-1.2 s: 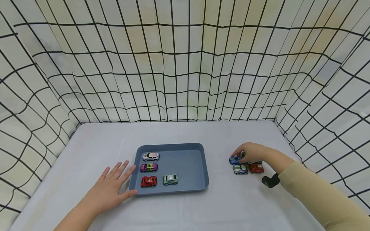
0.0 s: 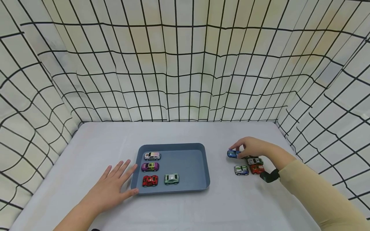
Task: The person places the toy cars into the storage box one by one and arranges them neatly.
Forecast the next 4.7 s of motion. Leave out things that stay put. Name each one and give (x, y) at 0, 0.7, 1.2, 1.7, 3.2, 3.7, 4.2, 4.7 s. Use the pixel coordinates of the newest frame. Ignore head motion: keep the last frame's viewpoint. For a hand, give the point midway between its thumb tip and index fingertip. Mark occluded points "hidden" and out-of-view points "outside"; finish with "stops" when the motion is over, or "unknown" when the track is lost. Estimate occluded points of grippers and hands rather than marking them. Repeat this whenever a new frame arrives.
blue toy car: (234, 153) (216, 150) (194, 154) (178, 157) (170, 166) stops
right hand: (225, 154) (207, 150) (186, 153) (169, 156) (160, 163) (164, 158) (184, 155) (213, 157)

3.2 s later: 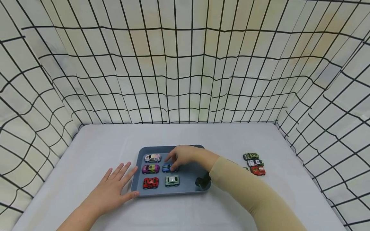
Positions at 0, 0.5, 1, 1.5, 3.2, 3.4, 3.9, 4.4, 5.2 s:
green, white and blue striped toy car: (241, 171) (241, 171) (241, 171) (241, 171) (241, 171) (241, 168) (236, 162) (223, 155) (186, 152)
right hand: (161, 165) (164, 160) (184, 156) (213, 159) (232, 171) (231, 168) (226, 162) (213, 155) (176, 152)

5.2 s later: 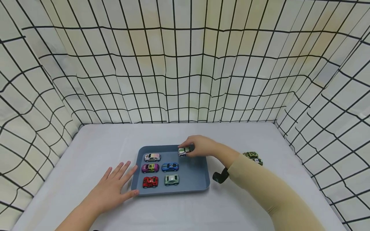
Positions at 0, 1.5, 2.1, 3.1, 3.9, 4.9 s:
green, white and blue striped toy car: (185, 151) (170, 156) stops
right hand: (176, 151) (161, 157) (163, 151) (207, 147) (239, 151) (240, 154)

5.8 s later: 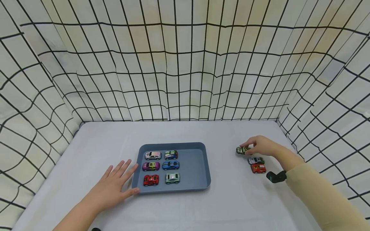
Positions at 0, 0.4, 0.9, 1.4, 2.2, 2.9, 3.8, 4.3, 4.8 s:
green camouflage toy car: (243, 150) (234, 151) (211, 156) (195, 163) (193, 175) stops
right hand: (235, 150) (225, 150) (202, 156) (187, 163) (184, 175) (184, 173) (198, 160) (226, 154) (243, 156)

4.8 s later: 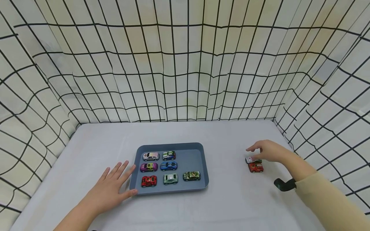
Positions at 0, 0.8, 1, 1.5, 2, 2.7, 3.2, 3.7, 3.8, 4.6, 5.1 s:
white and black toy police car: (253, 160) (251, 158) (251, 158) (250, 157) (247, 155) (219, 153) (194, 157) (189, 161) stops
right hand: (241, 155) (242, 159) (242, 158) (240, 158) (237, 155) (209, 153) (185, 156) (180, 161) (180, 162) (179, 160) (183, 156)

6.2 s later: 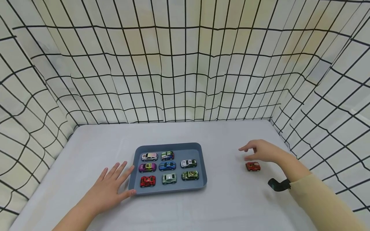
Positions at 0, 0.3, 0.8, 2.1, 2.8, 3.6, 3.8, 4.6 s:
orange-red toy car: (253, 166) (253, 166) (252, 165) (242, 160) (225, 151) (190, 148) (189, 148) hidden
right hand: (234, 155) (241, 161) (243, 167) (233, 161) (215, 153) (181, 149) (179, 150) unknown

